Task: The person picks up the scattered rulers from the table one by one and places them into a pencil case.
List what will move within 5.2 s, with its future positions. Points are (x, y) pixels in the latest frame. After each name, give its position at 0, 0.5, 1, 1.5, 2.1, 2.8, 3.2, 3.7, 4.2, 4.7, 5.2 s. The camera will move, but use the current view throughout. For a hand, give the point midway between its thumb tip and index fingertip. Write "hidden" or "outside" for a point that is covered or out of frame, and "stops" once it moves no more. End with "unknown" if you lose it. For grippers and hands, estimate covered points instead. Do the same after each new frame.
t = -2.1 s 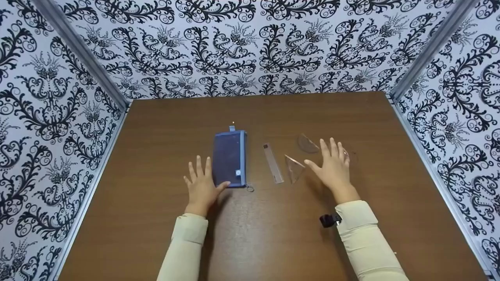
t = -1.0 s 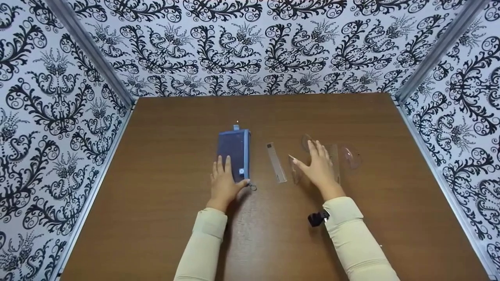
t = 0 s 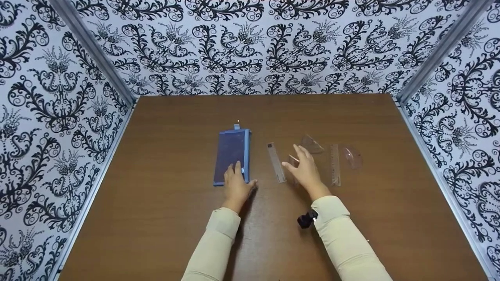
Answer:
right hand: (291, 156) (288, 158) (283, 159) (279, 162) (278, 163) (280, 166) (281, 167) (281, 169) stops

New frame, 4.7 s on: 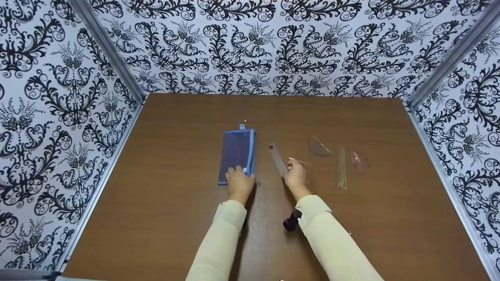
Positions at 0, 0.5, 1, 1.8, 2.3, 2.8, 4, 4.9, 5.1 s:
clear straight ruler: (279, 162) (279, 162) (280, 160) (281, 161) (282, 162) (279, 161) (270, 160) (262, 160) (261, 160)
right hand: (287, 171) (286, 173) (286, 173) (289, 171) (288, 171) (287, 170) (278, 168) (270, 166) (268, 166)

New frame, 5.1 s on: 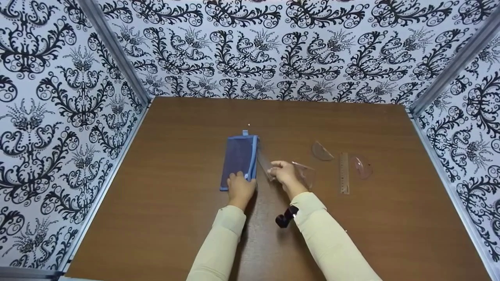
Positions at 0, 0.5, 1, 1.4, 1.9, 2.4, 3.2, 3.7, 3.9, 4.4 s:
clear straight ruler: (264, 164) (262, 165) (259, 167) (256, 167) (251, 165) (248, 165) (245, 165) stops
right hand: (271, 170) (267, 168) (265, 170) (263, 168) (260, 167) (257, 168) stops

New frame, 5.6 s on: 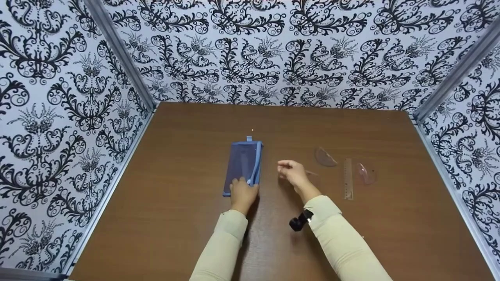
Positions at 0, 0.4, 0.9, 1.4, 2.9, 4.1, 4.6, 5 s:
right hand: (279, 169) (286, 168) (291, 167) (297, 168) (312, 171) (315, 175) stops

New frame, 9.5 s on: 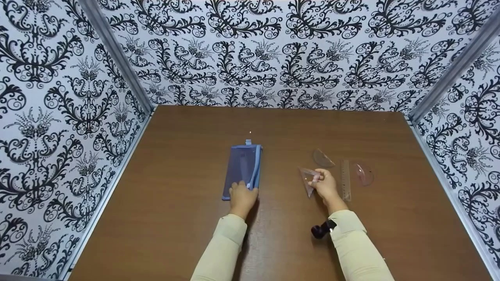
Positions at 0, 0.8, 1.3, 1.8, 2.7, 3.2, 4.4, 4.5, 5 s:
clear pink triangle ruler: (309, 179) (306, 178) (302, 176) (296, 174) (285, 174) (280, 174) (267, 176) (266, 176) (262, 178)
right hand: (315, 180) (312, 179) (307, 178) (301, 176) (290, 174) (285, 174) (271, 174) (270, 174) (266, 175)

